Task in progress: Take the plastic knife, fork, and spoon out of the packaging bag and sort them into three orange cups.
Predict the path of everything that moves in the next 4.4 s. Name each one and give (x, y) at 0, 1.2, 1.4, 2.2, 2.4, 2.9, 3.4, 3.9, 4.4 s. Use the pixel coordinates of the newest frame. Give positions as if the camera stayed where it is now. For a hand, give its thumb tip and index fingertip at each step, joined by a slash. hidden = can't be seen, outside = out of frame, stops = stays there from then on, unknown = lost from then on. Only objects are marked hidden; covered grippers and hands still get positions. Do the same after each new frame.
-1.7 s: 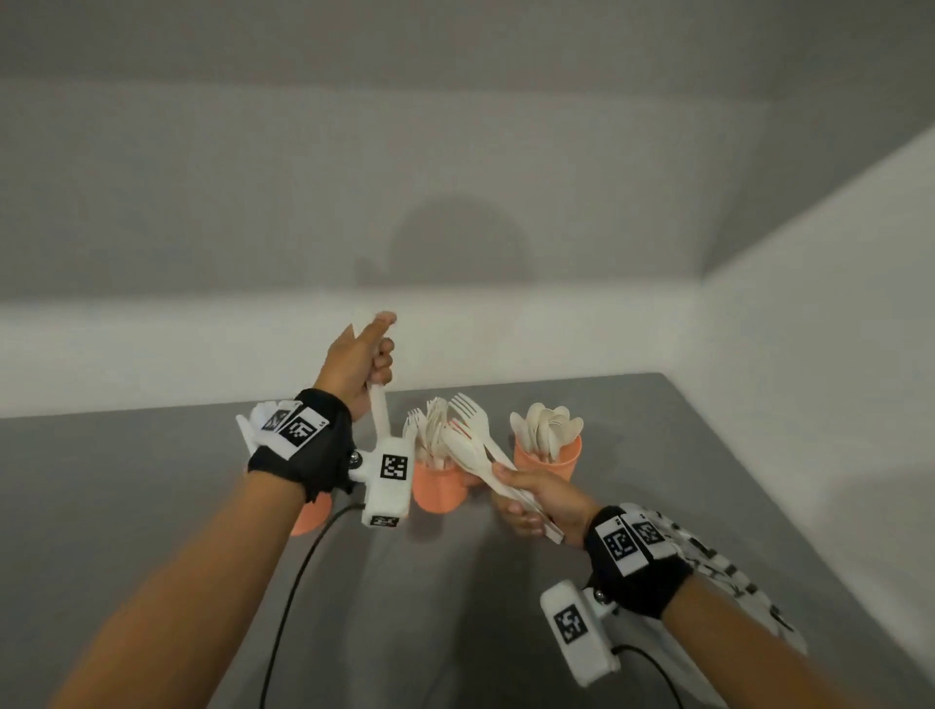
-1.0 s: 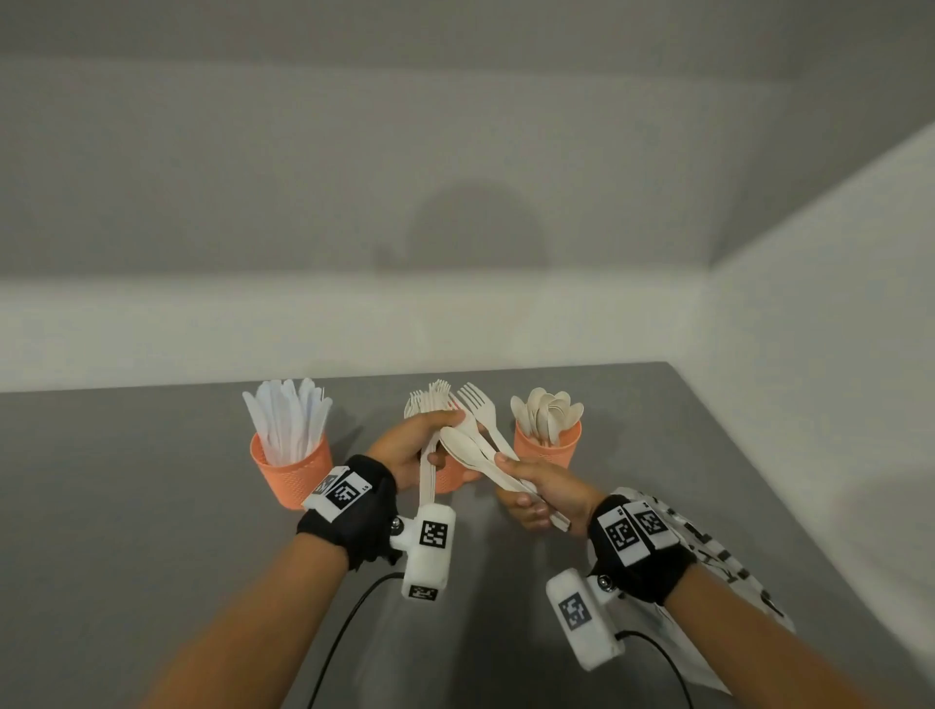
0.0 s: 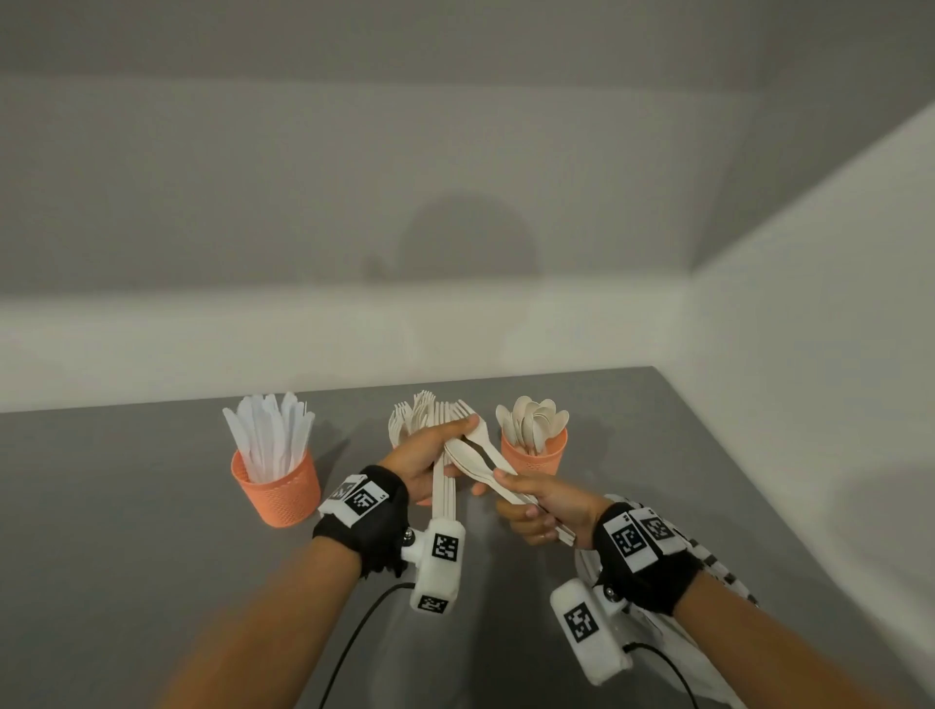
printed clear plastic packaging bag: (687, 592) (687, 592) (687, 592) (687, 592) (687, 592) (687, 592) (687, 592) (676, 613) (659, 608)
small bunch of white plastic forks: (444, 465) (392, 395) (403, 397) hidden hidden hidden hidden hidden hidden
white plastic spoon and fork bunch: (505, 482) (572, 400) (569, 409) hidden hidden hidden hidden hidden hidden
left hand: (480, 416)/(486, 447) (398, 364)/(393, 368) (410, 370)/(405, 377) (444, 406)/(439, 395) (459, 401)/(429, 375) (467, 410)/(432, 383) (539, 435)/(547, 427) (604, 578)/(599, 545) (587, 595)/(589, 549)
right hand: (492, 470)/(472, 493) (563, 408)/(559, 405) (555, 415)/(554, 418) (533, 413)/(532, 394) (526, 402)/(531, 385) (502, 415)/(511, 397) (580, 458)/(581, 478) (644, 622)/(638, 553) (613, 593)/(618, 537)

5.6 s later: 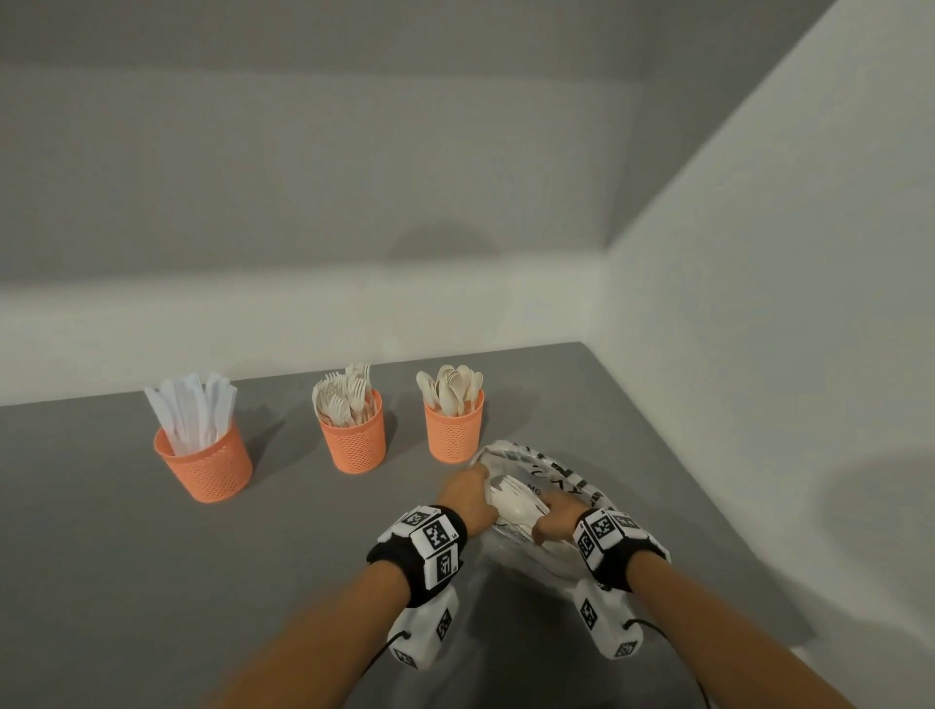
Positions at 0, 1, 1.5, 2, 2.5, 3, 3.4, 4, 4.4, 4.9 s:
bunch of mixed white plastic cutlery: (522, 507) (557, 461) (428, 407) (241, 483) (233, 465) (249, 451) (258, 439) (278, 414) (278, 413) (292, 414)
white plastic knife: hidden hidden hidden hidden hidden hidden hidden (126, 372) (159, 399) hidden
left hand: (491, 501)/(485, 471) (513, 490)/(513, 466) (372, 426)/(428, 454) (271, 431)/(284, 449) (199, 387)/(215, 413) (207, 399)/(206, 396) (205, 392)/(198, 382) (121, 352)/(117, 329) (164, 387)/(157, 370) (237, 396)/(238, 404)
right hand: (533, 538)/(535, 509) (539, 460)/(527, 466) (405, 379)/(404, 404) (222, 501)/(240, 509) (212, 445)/(207, 480) (234, 427)/(219, 467) (246, 427)/(242, 451) (265, 399)/(248, 418) (269, 393)/(246, 418) (276, 403)/(262, 423)

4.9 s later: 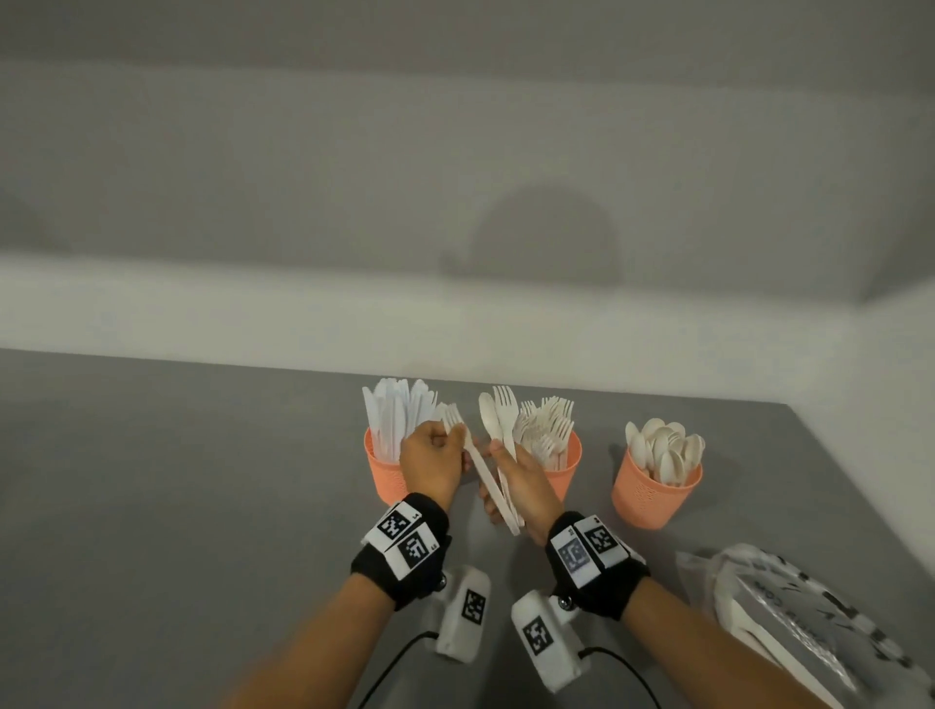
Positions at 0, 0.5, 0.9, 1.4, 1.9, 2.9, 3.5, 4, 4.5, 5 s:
printed clear plastic packaging bag: (804, 629) (804, 629) (804, 629) (804, 629) (804, 629) (804, 629) (804, 629) (804, 629) (804, 629) (819, 680)
bunch of mixed white plastic cutlery: (505, 453) (535, 451) (566, 465) (626, 502) (709, 461) (696, 466) hidden hidden hidden hidden
small bunch of white plastic forks: (470, 453) (507, 478) (510, 462) (556, 481) (594, 461) (558, 421) hidden hidden hidden hidden
left hand: (455, 423)/(459, 433) (534, 420)/(540, 440) (505, 431)/(523, 434) (603, 433)/(603, 460) (605, 416)/(613, 428) (568, 405)/(556, 412) (578, 420)/(563, 413) (598, 444)/(565, 402) (696, 470)/(701, 452) (718, 626)/(730, 568)
right hand: (493, 438)/(474, 455) (537, 461)/(542, 443) (552, 473)/(567, 445) (615, 454)/(599, 498) (709, 441)/(696, 433) (693, 464)/(685, 463) (680, 454)/(670, 418) (643, 441)/(652, 412) (710, 473)/(716, 492) (765, 683)/(762, 616)

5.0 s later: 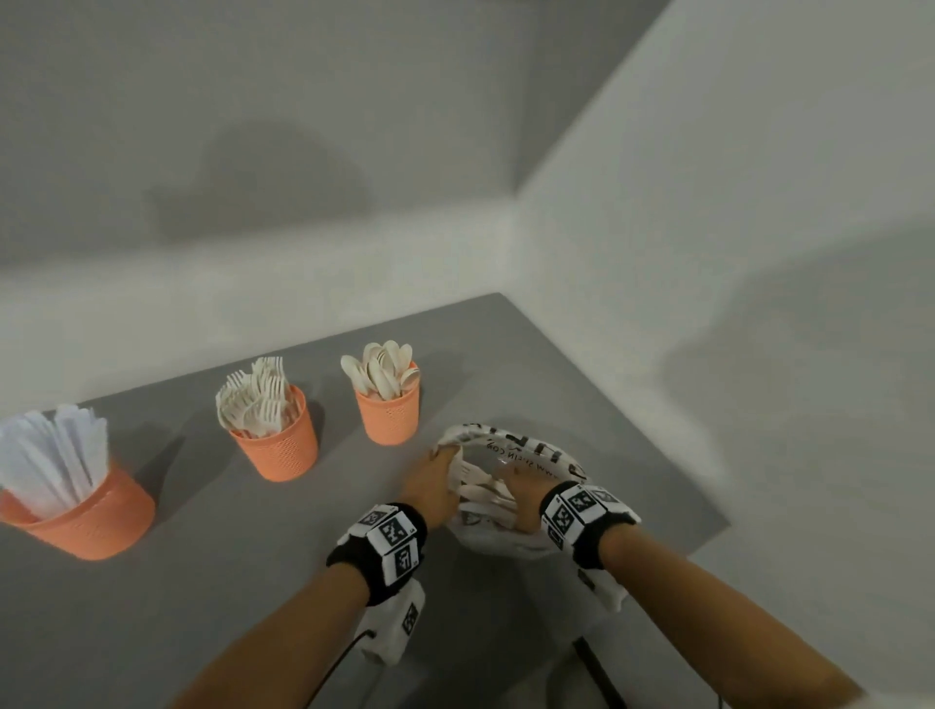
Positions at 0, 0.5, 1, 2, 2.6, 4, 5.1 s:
printed clear plastic packaging bag: (519, 494) (509, 489) (518, 481) (534, 430) stops
bunch of mixed white plastic cutlery: (486, 497) (475, 484) (502, 445) (356, 387) (131, 465) (186, 431) (161, 454)
few white plastic knives: hidden hidden hidden hidden hidden (44, 469) (97, 479)
left hand: (454, 494)/(458, 443) (451, 500)/(455, 449) (457, 456)/(463, 426) (306, 438)/(362, 446) (155, 430)/(144, 433) outside/(2, 405) (89, 409)/(107, 407)
right hand: (498, 515)/(492, 466) (485, 485)/(484, 471) (501, 463)/(490, 431) (320, 369)/(324, 383) (123, 495)/(122, 460) (150, 442)/(164, 455) (114, 454)/(113, 468)

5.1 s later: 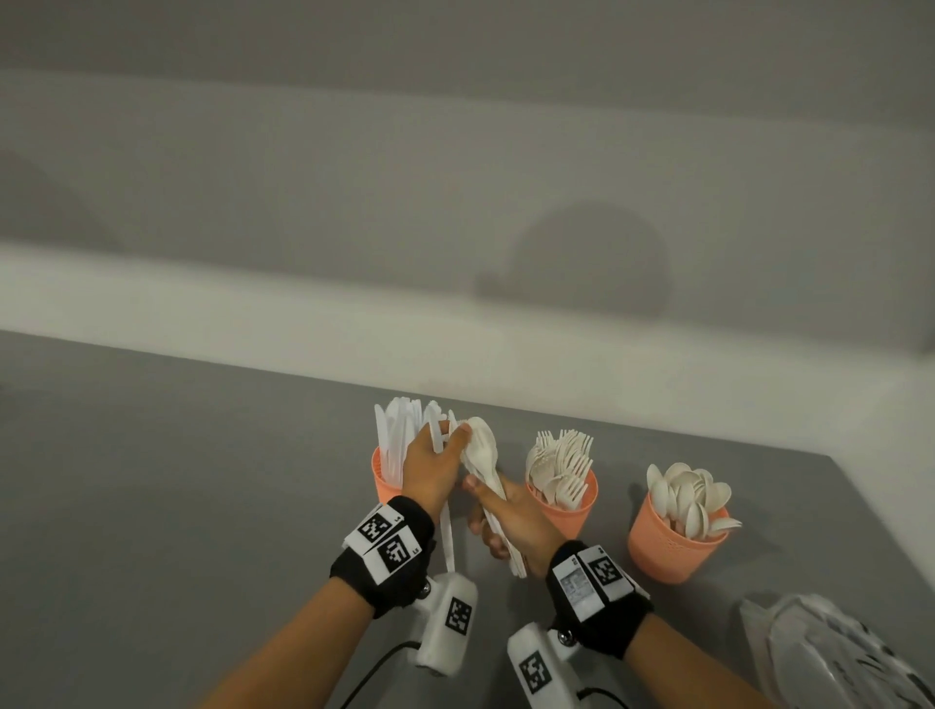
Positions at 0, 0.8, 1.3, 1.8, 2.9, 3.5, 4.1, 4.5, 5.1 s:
bunch of mixed white plastic cutlery: (494, 488) (497, 479) (505, 483) (505, 481) (526, 486) (534, 494) (545, 501) (588, 551) (769, 494)
few white plastic knives: (441, 479) (370, 382) (409, 434) hidden hidden hidden hidden hidden hidden
small bunch of white plastic forks: hidden hidden hidden hidden (489, 474) (487, 475) (484, 472) (536, 490) (597, 467)
left hand: (462, 425)/(466, 425) (378, 352)/(391, 359) (416, 429)/(426, 416) (470, 415)/(458, 395) (500, 449)/(516, 471) (534, 446)/(529, 465) (510, 464)/(511, 472) (572, 473)/(565, 477) (610, 412)/(629, 440)
right hand: (468, 471)/(459, 480) (478, 463)/(469, 483) (508, 449)/(477, 475) (494, 454)/(479, 466) (517, 462)/(495, 480) (527, 463)/(499, 473) (553, 478)/(529, 497) (579, 515)/(556, 543) (772, 466)/(756, 457)

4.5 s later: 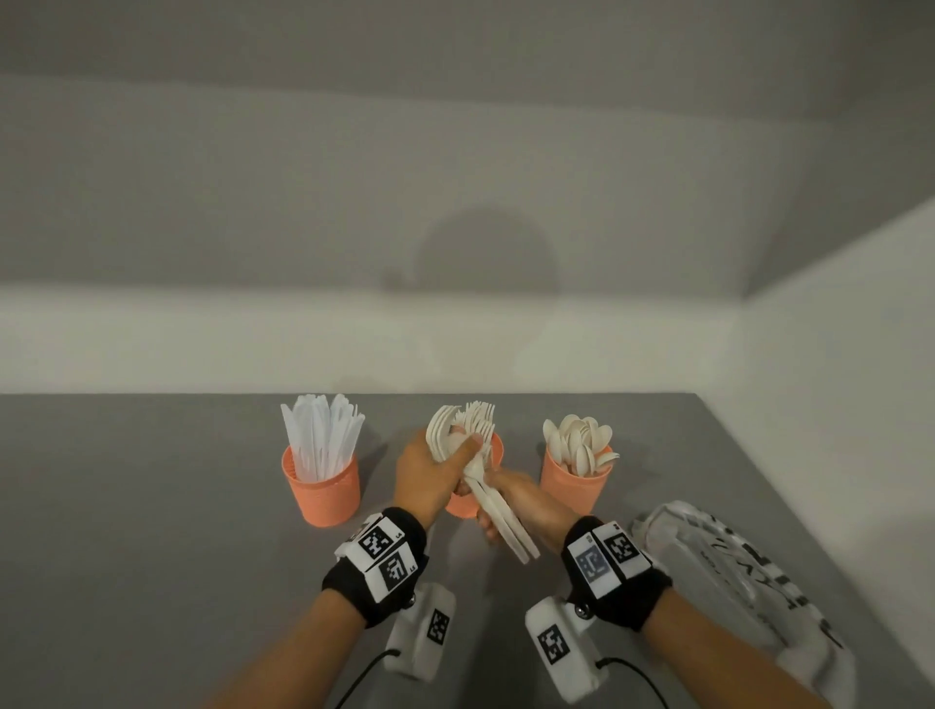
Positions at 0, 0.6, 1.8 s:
bunch of mixed white plastic cutlery: (494, 500) (631, 422) (605, 443)
small bunch of white plastic forks: (443, 456) (492, 425) (476, 434)
left hand: (472, 435)/(468, 440) (499, 375)/(516, 396) (500, 417)/(499, 403)
right hand: (484, 471)/(465, 499) (632, 400)/(618, 394) (611, 433)/(589, 420)

